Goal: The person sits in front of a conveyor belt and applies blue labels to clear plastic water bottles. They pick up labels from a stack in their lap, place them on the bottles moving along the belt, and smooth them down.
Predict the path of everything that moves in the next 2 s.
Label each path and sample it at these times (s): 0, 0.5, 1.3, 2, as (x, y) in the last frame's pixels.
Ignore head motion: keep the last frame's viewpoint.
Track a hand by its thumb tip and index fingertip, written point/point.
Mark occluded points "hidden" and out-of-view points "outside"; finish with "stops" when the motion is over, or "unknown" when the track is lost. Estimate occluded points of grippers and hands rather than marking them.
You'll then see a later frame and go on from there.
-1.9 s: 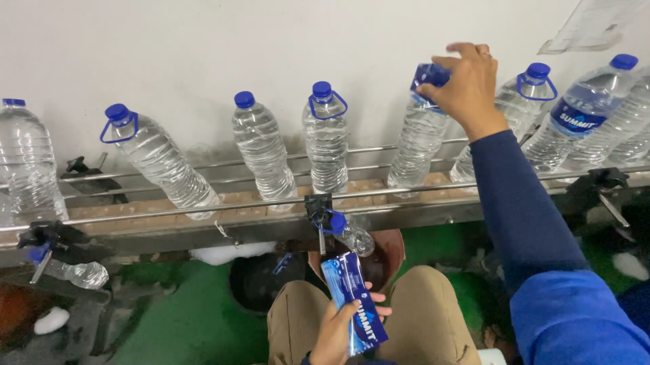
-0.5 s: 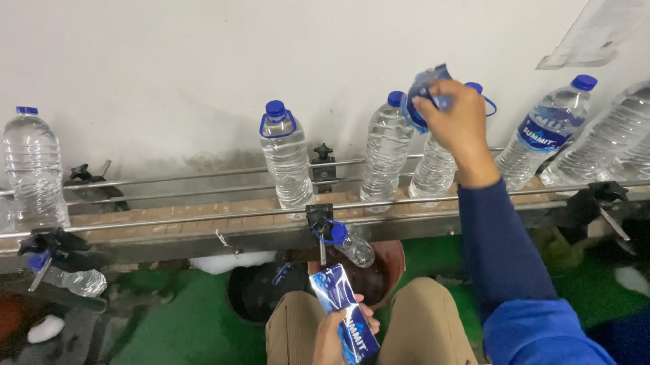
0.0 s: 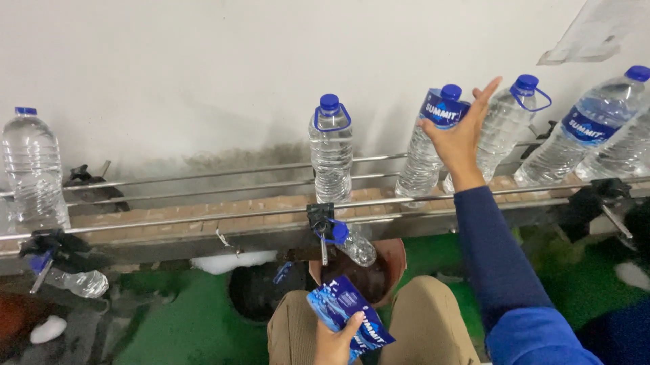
blue Summit sleeve label: (444, 108) (483, 127) (611, 121) (611, 121)
blue Summit sleeve label: hidden hidden (489, 128) (511, 117)
left hand: (359, 308)/(340, 295) (361, 305)/(342, 300) (358, 291)/(376, 291) (357, 309)/(364, 303)
right hand: (421, 118)/(500, 80) (453, 134)/(531, 105) (481, 139)/(483, 142) (494, 120)/(571, 84)

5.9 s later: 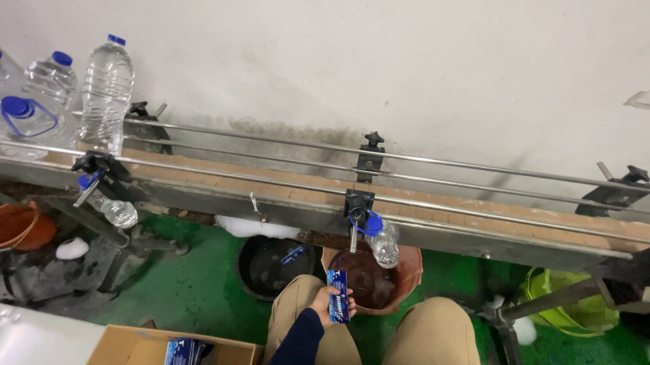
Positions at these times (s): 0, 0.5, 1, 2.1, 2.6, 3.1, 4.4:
stack of blue labels: (338, 296) (340, 295) (341, 294) (359, 318) stops
left hand: (341, 292)/(351, 292) (342, 291)/(353, 291) (343, 292)/(354, 291) (367, 318)/(372, 320) (362, 314)/(366, 318) (365, 313)/(368, 317) (369, 312)/(372, 318)

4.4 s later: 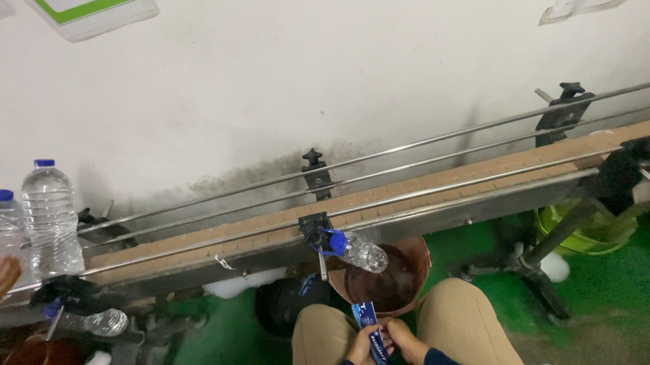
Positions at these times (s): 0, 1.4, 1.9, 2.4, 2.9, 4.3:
blue Summit sleeve label: hidden hidden hidden hidden (379, 315) (393, 313)
left hand: (379, 322)/(385, 325) (377, 330)/(380, 328) (384, 328)/(380, 327) (379, 322)/(376, 322) (368, 316)/(369, 315) (381, 319)/(377, 316)
right hand: (382, 322)/(377, 327) (379, 323)/(370, 323) (377, 322)/(370, 321) (369, 323)/(370, 317) (383, 303)/(378, 304) (391, 302)/(391, 302)

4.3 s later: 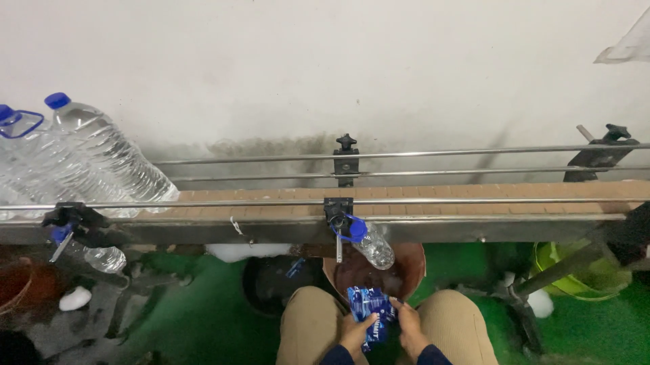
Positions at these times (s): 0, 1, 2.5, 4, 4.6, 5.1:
stack of blue labels: (368, 314) (319, 316) (335, 299) (330, 300) (333, 298) (319, 256)
blue Summit sleeve label: (389, 309) (308, 215) (322, 137) (467, 136) stops
blue Summit sleeve label: hidden hidden hidden (300, 81) (366, 136) outside
left hand: (376, 313)/(372, 309) (326, 313)/(320, 319) (339, 301)/(335, 293) (334, 296)/(348, 281) (342, 292)/(326, 278) (362, 258)/(354, 250)
right hand: (389, 299)/(388, 299) (301, 223)/(302, 213) (305, 150)/(358, 101) (305, 93)/(312, 80) (353, 152)/(404, 109) (371, 268)/(375, 267)

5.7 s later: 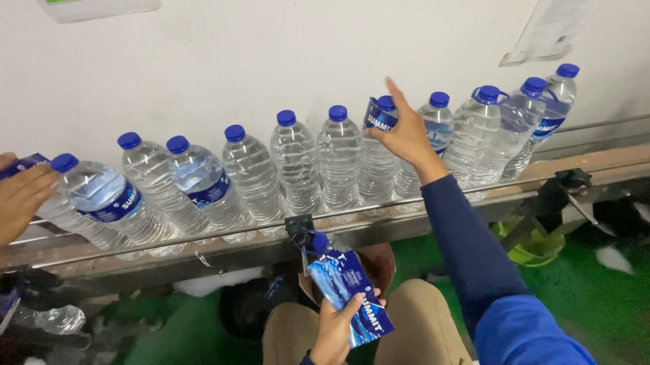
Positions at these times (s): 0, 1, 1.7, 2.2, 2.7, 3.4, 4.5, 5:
stack of blue labels: (350, 296) (343, 273) (386, 295) (378, 284) (332, 268) (347, 289) (354, 322) (345, 328)
blue Summit sleeve label: (381, 117) (621, 103) (621, 103) (621, 103) (621, 103) (621, 103) hidden hidden
blue Summit sleeve label: hidden (388, 268) (494, 101) (521, 127) (575, 121) (575, 121) (575, 121) hidden
blue Summit sleeve label: hidden hidden hidden hidden (382, 256) (473, 89) outside outside
left hand: (361, 290)/(362, 279) (364, 268)/(343, 254) (395, 288)/(395, 278) (389, 281)/(381, 273) (359, 264)/(330, 255) (355, 288)/(367, 277) (360, 325)/(370, 315) (352, 334)/(360, 322)
right hand: (367, 130)/(387, 79) (394, 270)/(388, 264) (477, 95)/(505, 62) (486, 151)/(559, 108) (383, 289)/(383, 288) (448, 103)/(467, 64) (521, 118)/(607, 78) (571, 143)/(642, 109)

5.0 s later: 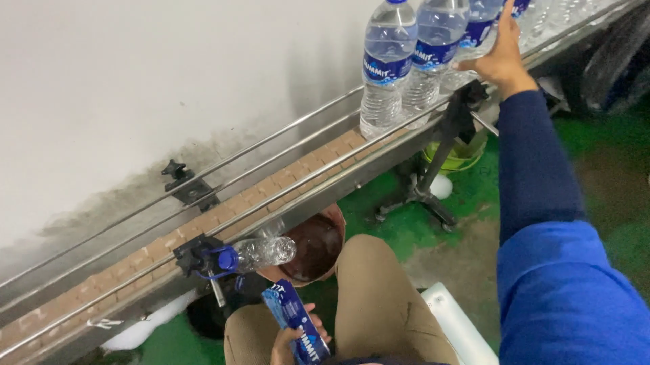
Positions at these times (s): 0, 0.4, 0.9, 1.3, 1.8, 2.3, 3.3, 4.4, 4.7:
stack of blue labels: (297, 322) (301, 327) (301, 328) (296, 327) (285, 330) (284, 326) (293, 318) (295, 322) (293, 324)
blue Summit sleeve label: hidden hidden hidden hidden hidden (300, 298) (314, 298) (318, 303) (317, 303)
left hand: (304, 328)/(312, 308) (312, 327)/(314, 321) (311, 324)/(305, 326) (309, 324)/(308, 326) (296, 321)/(294, 315) (293, 316)/(302, 319) (302, 316)/(302, 311) (308, 323)/(303, 312) (303, 321)/(301, 313)
right hand: (462, 61)/(520, 4) (472, 212)/(479, 205) (449, 214)/(464, 193) (382, 232)/(387, 215) (290, 332)/(295, 300) (306, 283)/(303, 285) (307, 290)/(307, 289) (308, 294)/(306, 294) (308, 295)/(307, 294)

